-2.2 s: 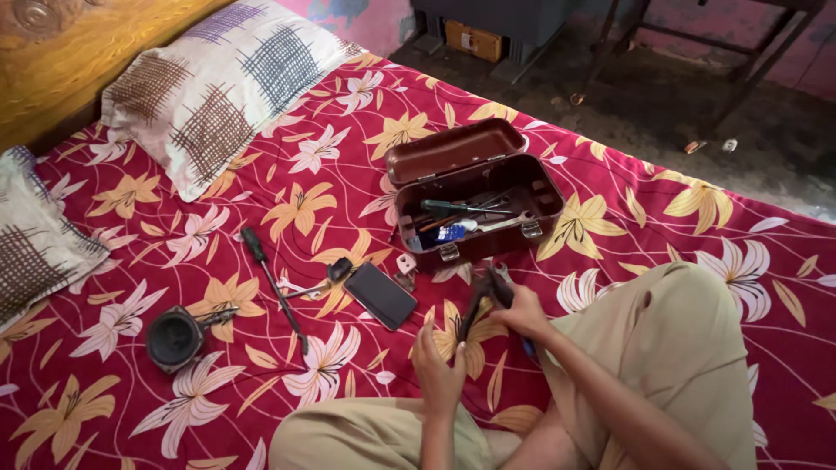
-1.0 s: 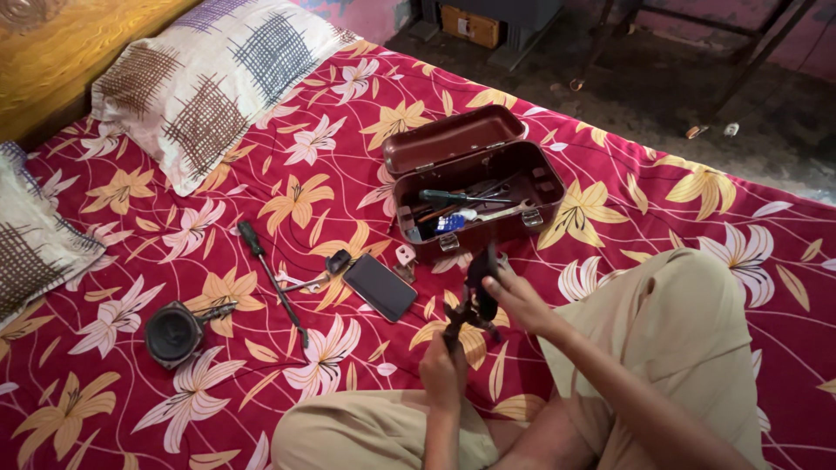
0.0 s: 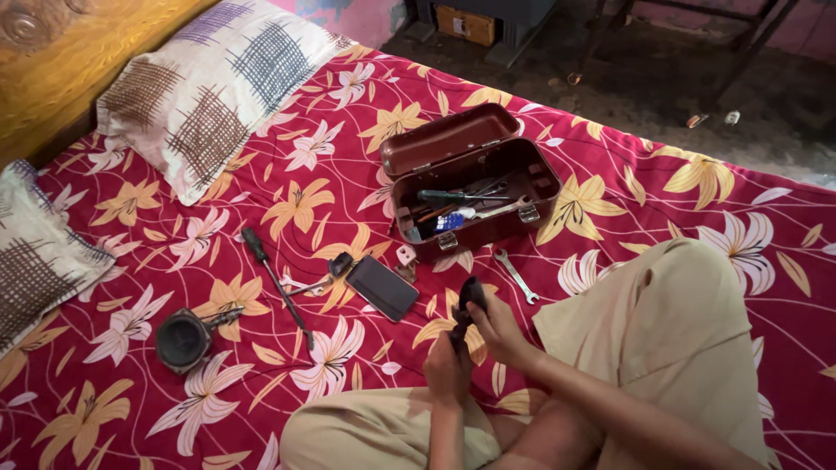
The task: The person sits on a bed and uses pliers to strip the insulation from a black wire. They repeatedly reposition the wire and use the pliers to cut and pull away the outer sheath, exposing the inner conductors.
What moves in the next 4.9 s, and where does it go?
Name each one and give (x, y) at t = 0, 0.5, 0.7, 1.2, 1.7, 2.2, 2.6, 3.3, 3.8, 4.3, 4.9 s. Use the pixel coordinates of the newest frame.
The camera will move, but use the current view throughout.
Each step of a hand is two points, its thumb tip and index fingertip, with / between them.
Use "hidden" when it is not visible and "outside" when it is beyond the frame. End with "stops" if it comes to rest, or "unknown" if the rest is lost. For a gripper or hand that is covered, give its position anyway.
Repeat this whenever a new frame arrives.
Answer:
black pliers with blue handle tips: (460, 332) (460, 333) (459, 336) (453, 338) (443, 340) (445, 337) (441, 337) (428, 365) (429, 354) (433, 340) (467, 359)
black flexible strip: (472, 298) (476, 290) (473, 303) (465, 311) (455, 302) (461, 312) (467, 316) (454, 330) (447, 321) (461, 312) (477, 302)
left hand: (460, 338)/(454, 342) (461, 340)/(455, 342) (460, 340)/(453, 340) (459, 339)/(455, 333) (453, 335)/(446, 327) (456, 335)/(452, 337) (455, 336)/(451, 339) (444, 363)/(441, 353) (434, 361)/(435, 366) (434, 354)/(431, 333) (482, 349)/(469, 341)
right hand: (470, 303)/(467, 303) (489, 296)/(471, 302) (483, 307)/(467, 314) (469, 323)/(464, 313) (474, 319)/(464, 285) (468, 328)/(453, 302) (473, 328)/(464, 305) (453, 357)/(437, 329) (454, 335)/(442, 312) (473, 310)/(466, 296) (474, 346)/(455, 343)

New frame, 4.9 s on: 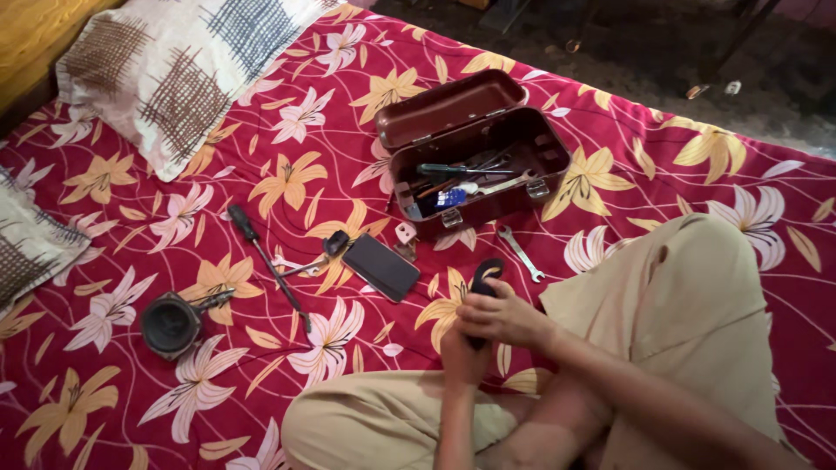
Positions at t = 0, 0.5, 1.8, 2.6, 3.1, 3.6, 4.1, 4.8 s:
black pliers with blue handle tips: (475, 339) (478, 327) (511, 320) (463, 333) (460, 324) (475, 332) (488, 320) (496, 325)
black flexible strip: (485, 281) (487, 279) (493, 325) (466, 376) (452, 357) (460, 348) (479, 318) (474, 307)
left hand: (491, 329)/(477, 321) (489, 324)/(479, 317) (495, 339)/(482, 324) (457, 323)/(460, 304) (474, 326)/(454, 303) (491, 332)/(475, 314) (505, 346)/(473, 300) (488, 325)/(481, 314)
right hand: (482, 326)/(462, 324) (477, 307)/(468, 299) (504, 296)/(484, 323) (461, 396)/(477, 365) (480, 384)/(442, 352) (473, 349)/(464, 341) (487, 324)/(487, 316) (476, 310)/(488, 271)

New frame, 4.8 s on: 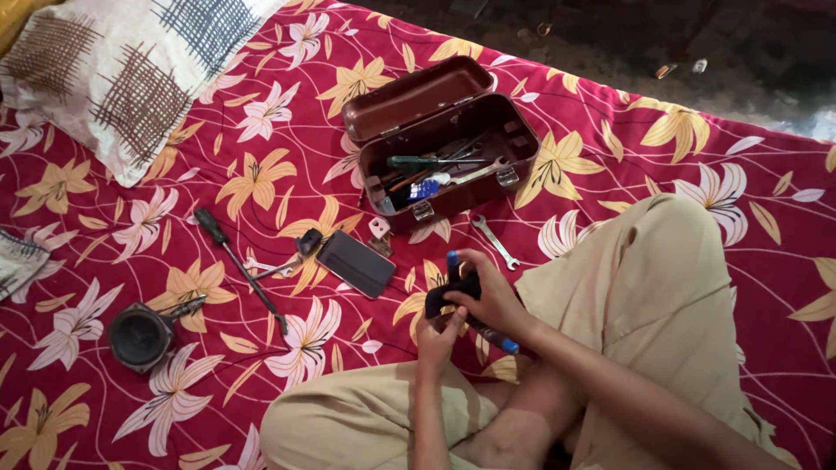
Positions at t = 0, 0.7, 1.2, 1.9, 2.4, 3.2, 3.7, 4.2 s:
black pliers with blue handle tips: (470, 311) (460, 310) (466, 326) (458, 314) (471, 334) (463, 329) (465, 335) (461, 339)
left hand: (463, 310)/(457, 299) (446, 303)/(442, 298) (447, 307)/(436, 298) (450, 310)/(441, 310) (458, 317)/(444, 312) (447, 310)/(438, 305) (448, 316)/(439, 307) (448, 318)/(435, 311)
right hand: (449, 297)/(460, 257) (453, 311)/(448, 293) (454, 311)/(443, 287) (457, 315)/(447, 286) (461, 322)/(450, 298) (455, 319)/(445, 295) stops

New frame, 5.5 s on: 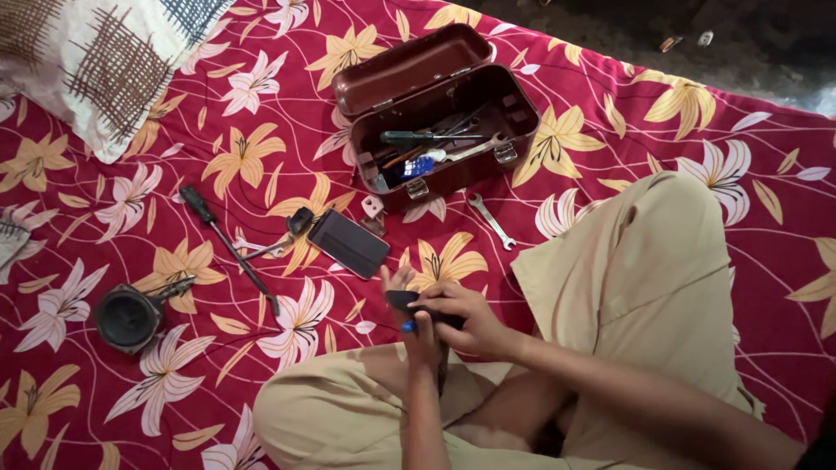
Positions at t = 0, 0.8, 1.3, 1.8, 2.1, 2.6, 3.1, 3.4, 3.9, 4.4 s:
black pliers with blue handle tips: (428, 337) (433, 321) (427, 312) (439, 312) (440, 312) (429, 283) (435, 295) (437, 293) (432, 293) (422, 297)
black flexible strip: (421, 305) (441, 278) (425, 275) (444, 270) (459, 276) (465, 266) (482, 257) (484, 260) (464, 275) (464, 275)
left hand: (420, 315)/(383, 269) (420, 289)/(416, 311) (424, 292)/(423, 287) (443, 296)/(435, 289) (445, 297)/(439, 288) (420, 291)/(421, 279) (454, 293)/(449, 285) (430, 293)/(436, 290) (419, 306)/(424, 304) (420, 305)/(425, 301)
right hand: (435, 323)/(415, 306) (453, 286)/(440, 276) (449, 296)/(432, 276) (457, 278)/(439, 263) (462, 287)/(446, 274) (465, 270)/(455, 258) (463, 293)/(453, 286) (467, 291)/(446, 282) (480, 288)/(467, 268) (453, 306)/(437, 280)

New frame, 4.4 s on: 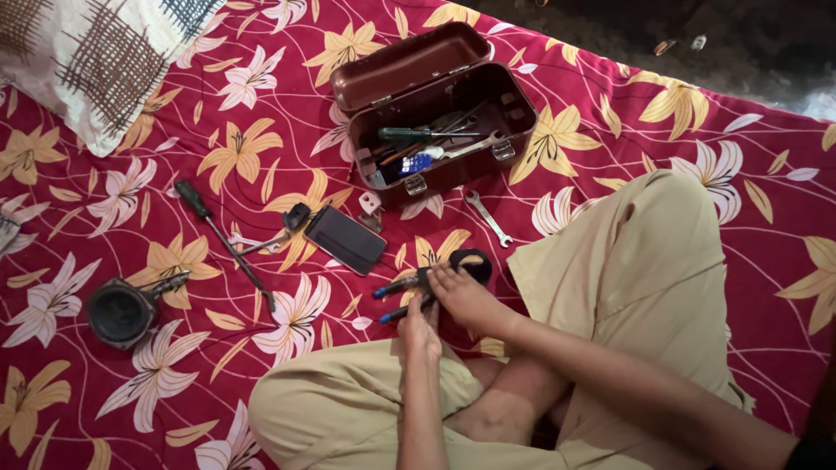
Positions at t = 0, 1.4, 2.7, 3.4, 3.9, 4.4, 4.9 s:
black pliers with blue handle tips: (418, 289) (420, 281) (430, 266) (440, 261) (442, 266) (445, 273) (449, 261)
black flexible strip: (460, 266) (441, 259) (459, 256) (462, 274) (463, 257) (451, 246) (423, 289)
left hand: (416, 297)/(421, 292) (424, 290)/(416, 273) (398, 285)/(395, 272) (416, 286)/(411, 274) (414, 284)/(411, 274) (428, 290)/(413, 270) (394, 283)/(404, 268)
right hand: (449, 297)/(433, 271) (446, 270)/(432, 249) (449, 283)/(430, 272) (444, 317)/(429, 314) (469, 249)/(453, 235) (461, 256)/(449, 234) (426, 324)/(404, 306)

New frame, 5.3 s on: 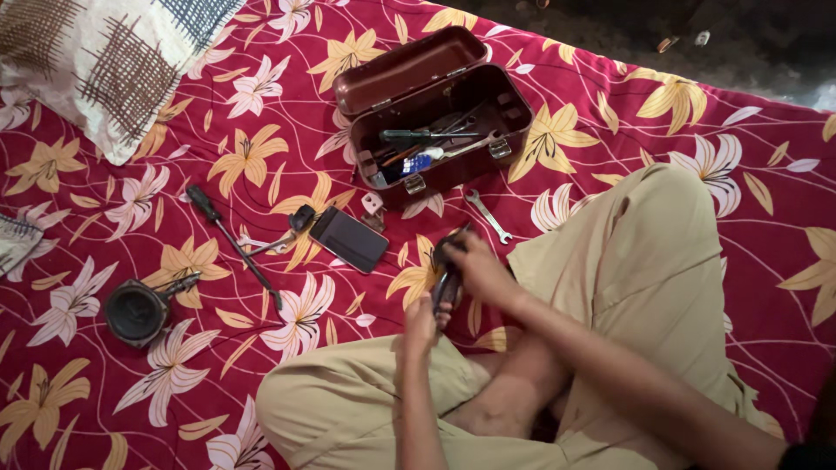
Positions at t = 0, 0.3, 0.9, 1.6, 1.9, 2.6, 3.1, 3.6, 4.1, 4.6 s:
black pliers with blue handle tips: (445, 282) (455, 277) (438, 260) (439, 270) stops
black flexible strip: (448, 251) (457, 240) (433, 262) stops
left hand: (424, 289)/(442, 291) (445, 293)/(460, 301) (440, 289)/(444, 281) (427, 290)/(416, 281) (424, 304)/(410, 295) stops
right hand: (464, 269)/(444, 243) (468, 254)/(456, 233) (436, 283)/(430, 265) (449, 285)/(436, 262) (448, 286)/(435, 264) (447, 291)/(434, 264) stops

